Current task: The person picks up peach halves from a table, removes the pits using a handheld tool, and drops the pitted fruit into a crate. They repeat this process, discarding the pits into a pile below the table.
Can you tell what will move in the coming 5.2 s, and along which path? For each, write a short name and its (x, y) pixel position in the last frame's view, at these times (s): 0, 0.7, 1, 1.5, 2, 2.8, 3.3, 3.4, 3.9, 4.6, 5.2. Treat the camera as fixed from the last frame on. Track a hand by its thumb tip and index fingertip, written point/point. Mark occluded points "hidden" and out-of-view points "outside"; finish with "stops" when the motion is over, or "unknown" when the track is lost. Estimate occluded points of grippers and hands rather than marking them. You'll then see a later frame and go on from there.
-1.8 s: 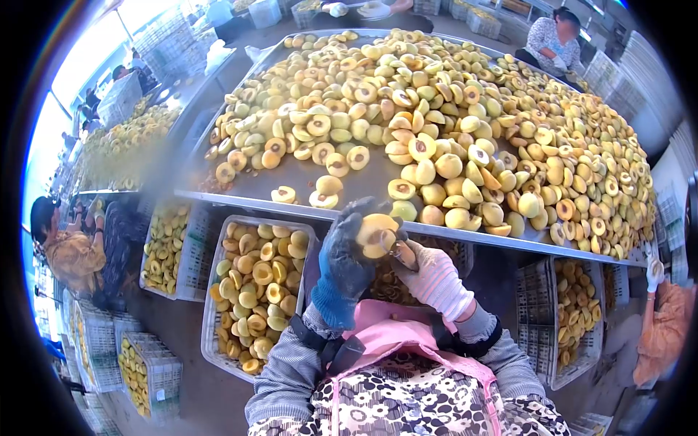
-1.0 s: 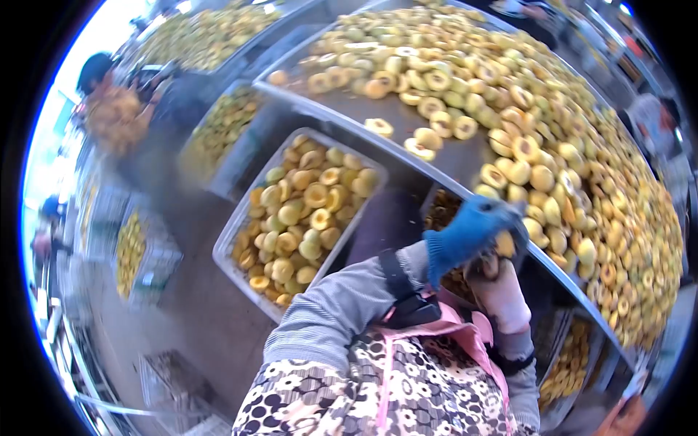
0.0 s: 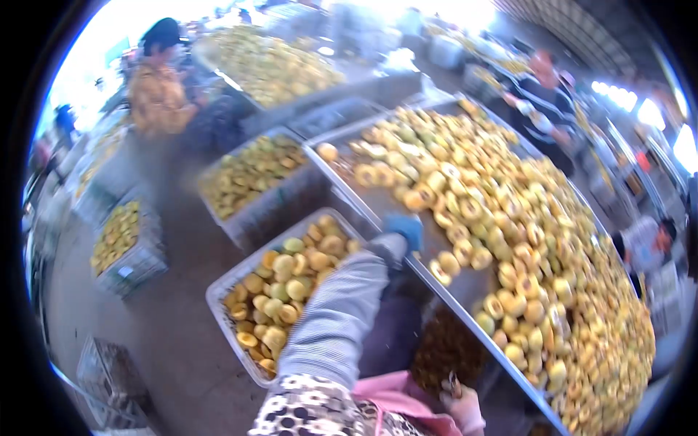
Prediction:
metal pitting tool: (452, 385) (489, 368) (492, 384) (490, 369) (481, 378) (463, 380) (460, 371) (470, 368) (486, 355) (474, 382) (472, 364)
yellow peach half: (412, 246) (474, 322) (496, 369) (498, 358) (497, 364) hidden hidden hidden hidden hidden hidden
round yellow peach half: (448, 263) (448, 263) (448, 263) (448, 263) (448, 263) (448, 263) (449, 264) (455, 265) (490, 335) hidden hidden
pale yellow-green peach half: (440, 274) (440, 274) (440, 274) (440, 274) (440, 274) (440, 274) (440, 274) (440, 274) (440, 274) (440, 274) (460, 287)
brown peach pit: hidden hidden hidden hidden hidden hidden hidden hidden (494, 337) (479, 370) hidden
left hand: (415, 241)/(410, 223) (490, 334)/(491, 302) (507, 382)/(523, 357) (516, 360)/(523, 341) (514, 362)/(519, 354) (352, 279)/(343, 265) (468, 265)/(451, 247) (475, 261)/(460, 255) (502, 340)/(508, 318) (405, 311)/(402, 303) (471, 293)/(471, 274)
right hand: (441, 393)/(444, 383) (482, 378)/(494, 361) (481, 393)/(505, 369) (478, 376)/(498, 354) (471, 380)/(469, 375) (463, 385)/(466, 385) (459, 376)/(462, 372) (466, 370)/(468, 364) (480, 359)/(491, 343) (463, 394)/(456, 391) (469, 374)/(471, 365)

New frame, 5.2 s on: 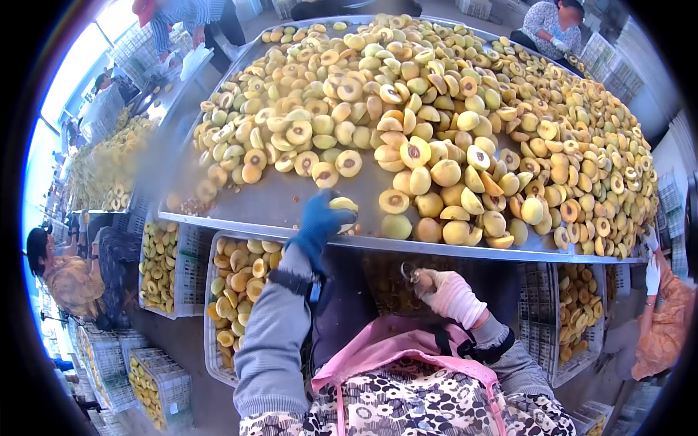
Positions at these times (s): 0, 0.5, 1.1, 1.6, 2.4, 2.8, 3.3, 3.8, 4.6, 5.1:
metal pitting tool: (414, 276) (410, 268) (409, 298) (415, 309) (415, 287) (419, 286) (408, 295) (413, 294) (517, 227) (493, 201)
pale yellow-green peach half: (342, 211) (383, 266) (405, 279) (368, 278) hidden hidden hidden hidden hidden hidden
peach half with brown pit: (394, 201) (394, 201) (394, 201) (394, 201) (394, 201) (394, 201) (394, 201) (394, 201) (394, 201) (373, 193)
left hand: (350, 214)/(342, 192) (396, 257)/(388, 228) (400, 263)/(406, 246) (355, 264)/(375, 262) (275, 316)/(258, 302) (250, 355)/(236, 347) (294, 312)/(270, 290) (227, 281)/(215, 281) (308, 228)/(296, 208) (383, 219)/(380, 204)
right hand: (417, 288)/(416, 275) (407, 278)/(410, 253) (402, 305)/(401, 298) (400, 332)/(389, 326) (408, 309)/(406, 305) (409, 308)/(408, 305) (403, 316)/(401, 314) (406, 310)/(411, 312) (508, 232)/(513, 217) (485, 207)/(491, 202)

